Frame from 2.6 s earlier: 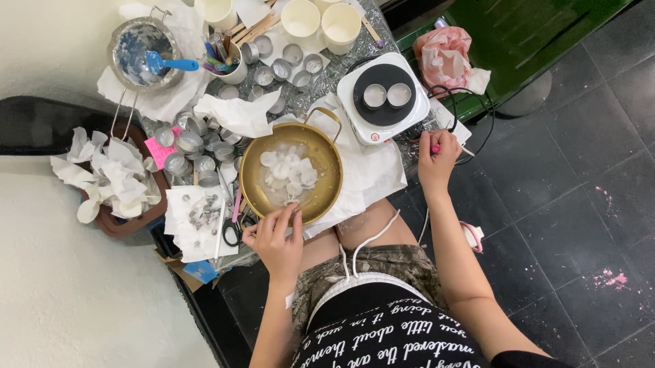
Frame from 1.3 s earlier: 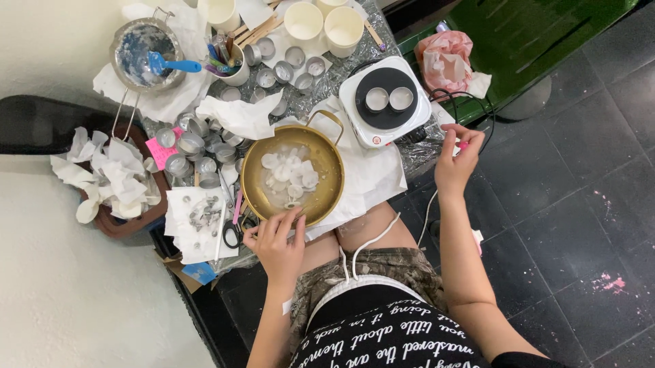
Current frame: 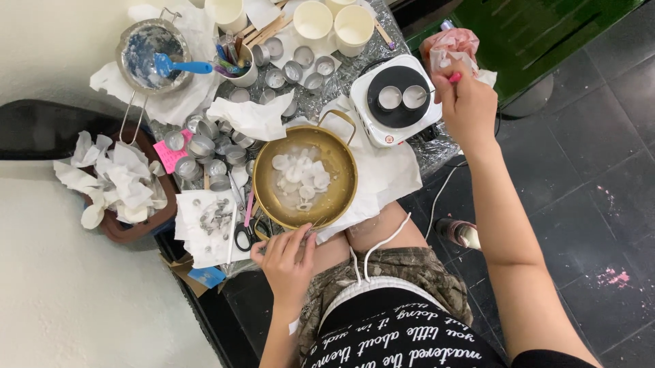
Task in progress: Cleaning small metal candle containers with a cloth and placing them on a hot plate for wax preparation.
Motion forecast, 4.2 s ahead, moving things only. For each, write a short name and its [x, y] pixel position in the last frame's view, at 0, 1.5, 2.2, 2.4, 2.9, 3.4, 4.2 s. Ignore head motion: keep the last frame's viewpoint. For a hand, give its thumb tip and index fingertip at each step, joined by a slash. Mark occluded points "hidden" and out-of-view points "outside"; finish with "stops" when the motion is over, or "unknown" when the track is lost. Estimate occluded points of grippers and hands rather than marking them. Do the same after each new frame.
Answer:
pink-handled metal pick: [445, 84] [448, 84] [414, 91] [452, 76] [433, 90] [439, 85] [446, 97]
right hand: [437, 77]/[440, 78] [444, 75]/[440, 82] [410, 85]/[411, 88] [444, 66]/[443, 72] [420, 85]/[433, 92] [425, 77]/[444, 87] [438, 91]/[440, 97]

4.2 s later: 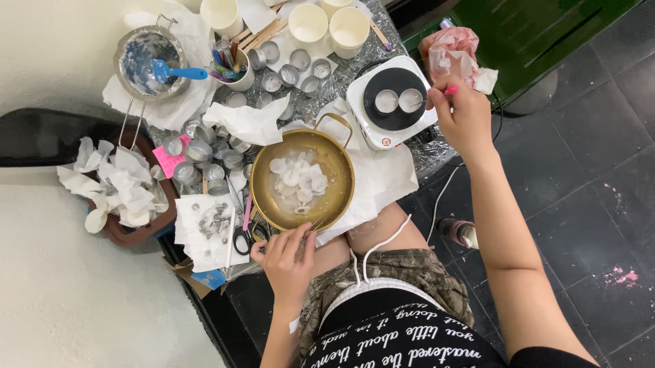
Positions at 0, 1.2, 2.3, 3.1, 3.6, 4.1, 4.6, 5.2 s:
pink-handled metal pick: [441, 95] [451, 150] [436, 102] [424, 90] [437, 96] [438, 95] [434, 99] [432, 101]
metal tweezers: [305, 231] [310, 230] [307, 233] [307, 233] [303, 231] [376, 101] hidden hidden
left hand: [314, 233]/[307, 225] [317, 233]/[312, 225] [315, 234]/[309, 226] [316, 235]/[309, 227] [316, 227]/[310, 220] [383, 104]/[382, 99] [391, 84]/[392, 84] [389, 94]/[384, 92]
right hand: [432, 89]/[434, 95] [428, 141]/[452, 148] [434, 93]/[436, 100] [420, 81]/[419, 95] [433, 91]/[430, 92] [433, 92]/[435, 89] [431, 94]/[434, 92] [428, 97]/[429, 93]

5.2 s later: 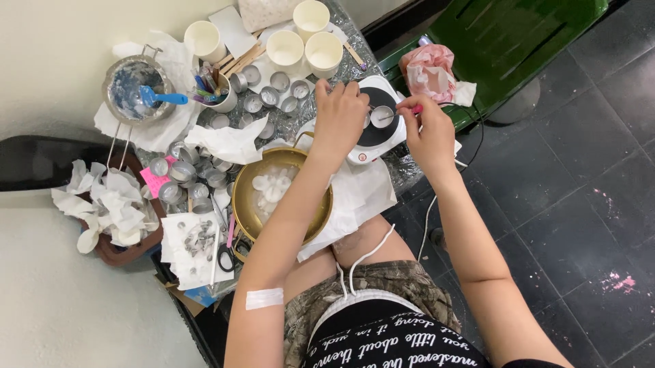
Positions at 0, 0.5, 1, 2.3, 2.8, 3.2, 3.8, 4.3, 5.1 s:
pink-handled metal pick: [406, 112] [402, 121] [391, 137] [413, 118] [413, 118] [410, 128] [409, 125] [405, 119] [405, 117]
left hand: [365, 108]/[361, 107] [364, 106]/[365, 107] [365, 106]/[365, 107] [366, 107]/[365, 108] [377, 117]/[375, 119] [375, 116]/[375, 119] [373, 116]/[372, 120] [366, 114]/[364, 117] [365, 115]/[364, 119]
right hand: [402, 109]/[403, 105] [401, 120]/[398, 116] [404, 149]/[386, 141] [411, 114]/[411, 118] [410, 113]/[411, 116] [405, 122]/[409, 124] [402, 122]/[407, 121] [400, 116]/[408, 116] [399, 113]/[407, 115]

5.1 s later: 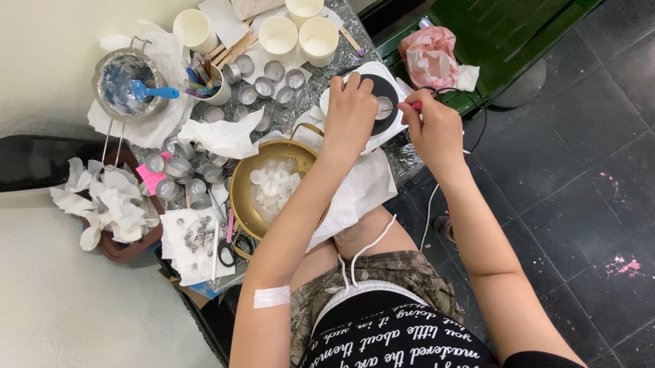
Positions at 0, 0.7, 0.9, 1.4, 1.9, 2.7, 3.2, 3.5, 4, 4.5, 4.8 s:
pink-handled metal pick: [406, 107] [420, 104] [419, 103] [402, 94] [393, 92] [435, 109] [422, 91] [418, 88] [447, 109] [437, 111] [421, 116]
small metal tealight tin with wax: [382, 107] [381, 107] [383, 108] [382, 109] [381, 109] hidden hidden hidden hidden [397, 123] [397, 123]
left hand: [365, 106]/[364, 110] [364, 107]/[364, 110] [365, 107]/[365, 108] [365, 104]/[365, 106] [366, 104]/[365, 108] [403, 120]/[399, 118] [381, 113]/[379, 110] [363, 115]/[362, 117] [378, 119]/[376, 118] [374, 120]/[377, 119] [381, 115]/[381, 118]
right hand: [400, 104]/[408, 106] [420, 98]/[420, 103] [419, 97]/[421, 102] [396, 91]/[405, 93] [384, 94]/[398, 94] [432, 112]/[443, 117] [421, 98]/[426, 105] [419, 93]/[417, 95] [451, 107]/[449, 108] [436, 105]/[435, 109] [417, 109]/[421, 113]

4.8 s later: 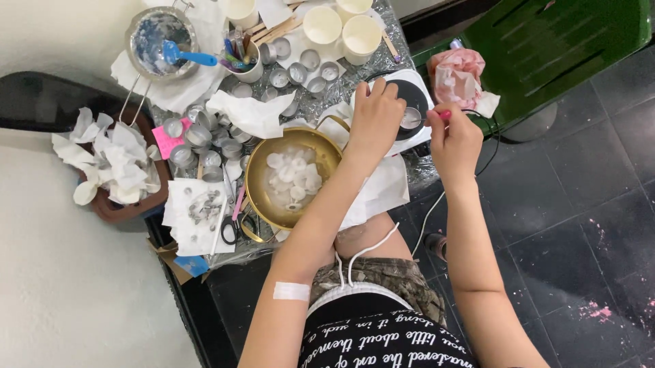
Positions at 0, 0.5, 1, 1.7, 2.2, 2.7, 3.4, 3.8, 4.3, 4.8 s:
pink-handled metal pick: [435, 117] [430, 113] [435, 118] [439, 122] [342, 168] [370, 181] [435, 140] [400, 103] [403, 106] [416, 111]
metal tweezers: hidden hidden hidden [310, 150] [246, 201] [246, 194] [230, 222] [246, 218] [255, 213] [248, 214]
small metal tealight tin with wax: [410, 119] [407, 116] [402, 122] [385, 155] [385, 155] [385, 155] [385, 155] [385, 155] [385, 155] [383, 129]
left hand: [396, 108]/[396, 112] [395, 110]/[396, 112] [388, 115]/[390, 114] [318, 151]/[313, 141] [250, 202]/[242, 195] [253, 193]/[245, 187] [241, 222]/[233, 214] [257, 217]/[251, 209] stops
right hand: [432, 109]/[435, 114] [423, 106]/[429, 116] [431, 113]/[428, 119] [442, 115]/[438, 119] [343, 169]/[339, 167] [370, 181]/[364, 178] [432, 133]/[430, 135] [401, 97]/[401, 99] [396, 98]/[414, 108] [412, 108]/[417, 109]

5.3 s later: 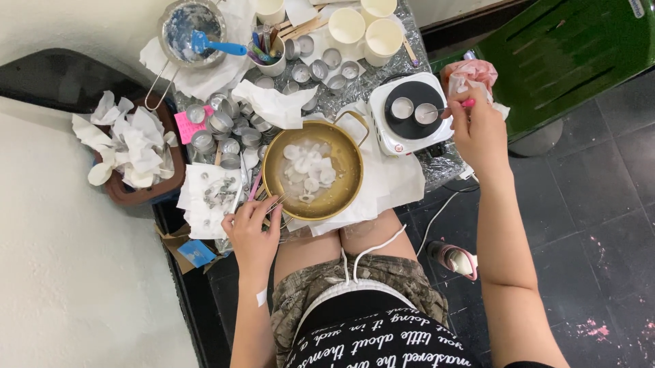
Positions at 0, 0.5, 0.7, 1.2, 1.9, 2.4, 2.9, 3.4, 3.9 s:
pink-handled metal pick: [455, 106] [443, 110] [443, 110] [442, 114] [444, 111] [457, 108] [455, 100] [457, 106] [443, 101]
metal tweezers: [271, 206] [281, 205] stops
left hand: [280, 207]/[275, 199] [291, 205]/[286, 198] [293, 207]/[290, 198] [300, 209]/[296, 200] [294, 207]/[291, 200] stops
right hand: [451, 103]/[455, 104] [435, 106]/[447, 112] [439, 109]/[444, 110] [435, 110]/[445, 115] [440, 110]/[441, 112] [449, 107]/[457, 112] [449, 99]/[451, 103] [452, 104]/[455, 97] [443, 101]/[436, 87]

